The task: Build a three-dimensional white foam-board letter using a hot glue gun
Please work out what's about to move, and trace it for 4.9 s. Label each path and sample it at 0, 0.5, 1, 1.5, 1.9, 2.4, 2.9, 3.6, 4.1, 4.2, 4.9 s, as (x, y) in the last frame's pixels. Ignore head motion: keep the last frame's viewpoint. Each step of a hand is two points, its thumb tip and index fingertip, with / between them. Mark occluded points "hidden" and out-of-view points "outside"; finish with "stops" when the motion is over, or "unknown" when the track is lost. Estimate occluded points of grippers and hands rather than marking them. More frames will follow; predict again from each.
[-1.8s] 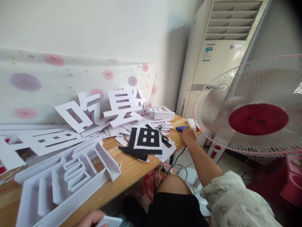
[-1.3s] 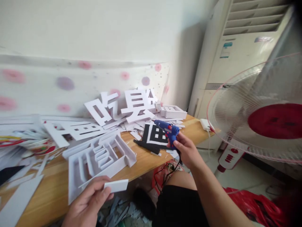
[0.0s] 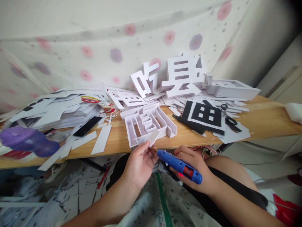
blue hot glue gun: (179, 166) (183, 164) (193, 160) (201, 152) (201, 151) (199, 151) (199, 155) (190, 161) (188, 161) (188, 161) (191, 157)
short white foam strip: (153, 138) (154, 138) (154, 141) (157, 145) (157, 145) (155, 147) (152, 145) (157, 144) stops
left hand: (149, 142)/(149, 142) (149, 143)/(149, 142) (149, 145)/(149, 143) (152, 146)/(152, 145) (152, 145)/(151, 145) (149, 146)/(148, 145) (146, 144)/(145, 143) (147, 149)/(150, 148) (147, 149)/(152, 150) (147, 150)/(152, 150) (144, 150)/(149, 150)
right hand: (173, 171)/(177, 169) (175, 168)/(180, 167) (181, 160)/(185, 165) (188, 161)/(189, 163) (187, 162)/(191, 163) (187, 162)/(188, 162) (189, 167)/(189, 162) (177, 170)/(187, 175) (178, 170)/(189, 175) (178, 169)/(190, 174) (180, 166)/(187, 170)

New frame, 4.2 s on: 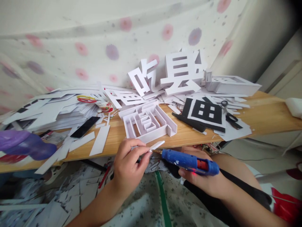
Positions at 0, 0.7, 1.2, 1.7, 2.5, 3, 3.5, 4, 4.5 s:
blue hot glue gun: (190, 162) (192, 158) (193, 158) (193, 156) (191, 159) (193, 156) (226, 135) (240, 132) (238, 132)
short white foam strip: (157, 145) (155, 145) (156, 144) (154, 145) (153, 146) (151, 147) (158, 129) hidden hidden
left hand: (147, 151)/(151, 151) (144, 151)/(148, 151) (144, 148)/(149, 149) (142, 150)/(147, 151) (142, 150)/(148, 151) (139, 150)/(146, 151) (148, 127)/(148, 129) (171, 115)/(170, 118) (171, 116)/(170, 119)
right hand: (179, 170)/(192, 175) (181, 166)/(189, 170) (184, 164)/(192, 169) (186, 163)/(194, 168) (185, 165)/(191, 171) (187, 164)/(193, 168) (210, 140)/(212, 139) (220, 135)/(224, 135) (220, 136)/(222, 135)

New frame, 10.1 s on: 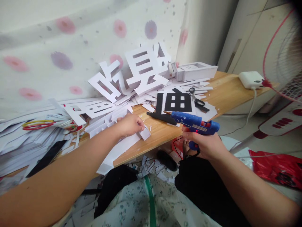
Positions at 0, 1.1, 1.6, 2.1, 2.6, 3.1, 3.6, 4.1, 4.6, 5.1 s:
blue hot glue gun: (195, 124) (199, 122) (222, 95) (220, 90) (221, 93) stops
three-dimensional white foam letter: (116, 134) (116, 134) (116, 134) (116, 134) (116, 134) (116, 142) (109, 146) (100, 149) (99, 150) (107, 154)
left hand: (144, 129)/(144, 130) (135, 123)/(138, 124) unknown
right hand: (182, 133)/(186, 132) (183, 128)/(185, 126) (211, 101)/(215, 100) (211, 92)/(219, 90) (135, 120)/(137, 124) (139, 126)/(144, 130) (143, 130)/(144, 131) (141, 133)/(140, 128) (139, 134)/(140, 130) (136, 135)/(140, 131)

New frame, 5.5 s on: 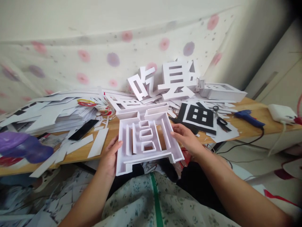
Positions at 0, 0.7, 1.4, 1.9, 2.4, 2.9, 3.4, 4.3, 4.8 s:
three-dimensional white foam letter: (145, 137) (143, 138) (146, 131) stops
long white foam strip: (98, 143) (98, 143) (99, 144) (100, 145) (102, 150) (101, 147) stops
small white foam piece: (99, 129) (99, 129) (99, 129) (99, 129) (99, 129) (97, 129) (115, 120) (133, 119) (133, 123)
left hand: (124, 141)/(122, 134) (124, 134)/(124, 135) (109, 132)/(110, 133) (100, 148)/(94, 139) (96, 150)/(98, 148) (95, 131)/(99, 129) (112, 120)/(117, 119) (131, 120)/(133, 122) (133, 122)/(134, 124)
right hand: (170, 133)/(170, 130) (164, 131)/(163, 131) (170, 121)/(169, 123) (168, 125)/(169, 125) (173, 127)/(174, 126) (171, 126)/(172, 127) stops

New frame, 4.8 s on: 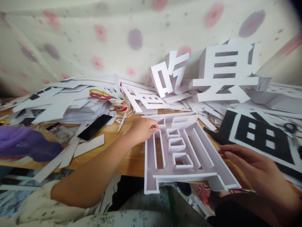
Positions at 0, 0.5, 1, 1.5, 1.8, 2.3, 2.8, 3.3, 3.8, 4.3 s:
long white foam strip: (113, 155) (113, 155) (113, 155) (113, 155) (113, 155) (115, 154) outside hidden hidden hidden
small white foam piece: (156, 131) (157, 129) (158, 130) (135, 118) (123, 137) (127, 138) (170, 216) hidden hidden outside
left hand: (156, 129)/(157, 132) (156, 128)/(158, 130) (156, 131)/(157, 131) (133, 114)/(132, 115) (119, 130)/(117, 130) (129, 142)/(125, 136) (157, 222)/outside unknown

